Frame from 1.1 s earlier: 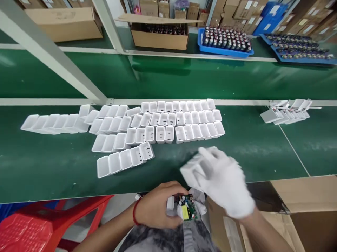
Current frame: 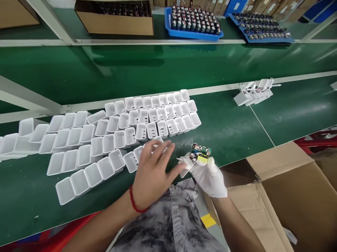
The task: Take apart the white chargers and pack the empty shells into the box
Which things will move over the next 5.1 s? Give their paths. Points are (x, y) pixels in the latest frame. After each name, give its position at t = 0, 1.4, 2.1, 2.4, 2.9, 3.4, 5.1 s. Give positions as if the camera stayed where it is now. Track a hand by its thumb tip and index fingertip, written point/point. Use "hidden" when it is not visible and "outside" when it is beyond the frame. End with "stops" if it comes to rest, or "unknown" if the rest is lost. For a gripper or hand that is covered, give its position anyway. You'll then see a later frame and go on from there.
circuit board with white plug cap: (199, 155) (190, 153) (189, 153) (188, 152) (188, 152) (190, 153) hidden
white charger shell: (157, 143) (185, 155) (184, 156) (184, 155) (185, 156) stops
left hand: (185, 166)/(176, 147) (189, 163)/(188, 145) (188, 163)/(188, 145) (188, 162)/(188, 145) (185, 162)/(187, 145) (183, 161)/(187, 145) (187, 163)/(189, 149)
right hand: (209, 155)/(190, 152) (189, 160)/(192, 148) (187, 156)/(190, 148) (189, 155)/(190, 152) (191, 162)/(188, 139) (190, 157)/(192, 153) unknown

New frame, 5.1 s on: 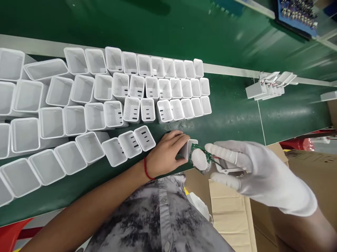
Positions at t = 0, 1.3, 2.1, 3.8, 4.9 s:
left hand: (186, 157)/(192, 141) (183, 157)/(191, 142) (183, 157)/(191, 142) (184, 156)/(192, 141) (194, 159)/(192, 140)

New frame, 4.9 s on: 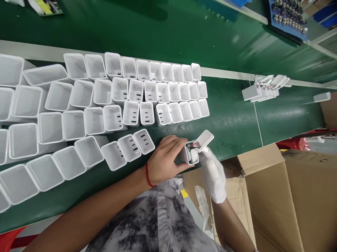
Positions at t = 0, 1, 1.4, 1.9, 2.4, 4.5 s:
circuit board with white plug cap: (194, 151) (233, 147) (227, 141) (217, 137) (217, 136) (280, 102)
white charger shell: (187, 154) (218, 146) (214, 144) (208, 140) (208, 138) (270, 107)
circuit board with white plug cap: (46, 6) (46, 6) (46, 6) (46, 6) (46, 6) (207, 44)
left hand: (194, 161)/(192, 142) (181, 155)/(185, 138) (180, 152)/(186, 139) (180, 150)/(188, 138) (179, 150)/(187, 138) (150, 153)/(156, 152)
right hand: (203, 159)/(199, 145) (216, 153)/(227, 144) (215, 148)/(222, 141) (220, 152)/(231, 142) (207, 144)/(222, 135) (205, 54)/(203, 45)

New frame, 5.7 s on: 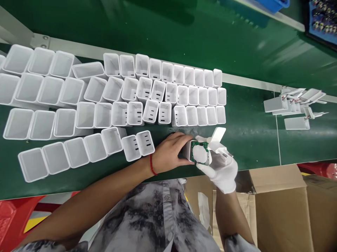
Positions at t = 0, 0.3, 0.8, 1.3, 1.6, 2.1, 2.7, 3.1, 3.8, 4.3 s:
circuit board with white plug cap: (201, 153) (198, 152) (197, 154) (197, 151) (197, 153) (196, 150) (197, 144) (199, 146) (218, 150) (236, 157)
white charger shell: (189, 151) (187, 151) (188, 152) (189, 151) (189, 152) (190, 151) (189, 149) (192, 148) (214, 153) (221, 156)
left hand: (195, 163)/(195, 141) (192, 161)/(195, 140) (191, 158)/(196, 140) (195, 157)/(195, 141) (195, 157)/(196, 140) (196, 157)/(200, 137) (184, 151)/(199, 129) (186, 159)/(192, 130) (185, 152)/(188, 127) (186, 150)/(194, 129)
right hand: (195, 162)/(204, 143) (193, 161)/(198, 141) (193, 162)/(198, 141) (196, 155)/(198, 137) (196, 150)/(196, 138) (190, 163)/(201, 153) (184, 153)/(190, 135) (189, 149)/(193, 138) (215, 156)/(221, 144) (218, 162)/(232, 156)

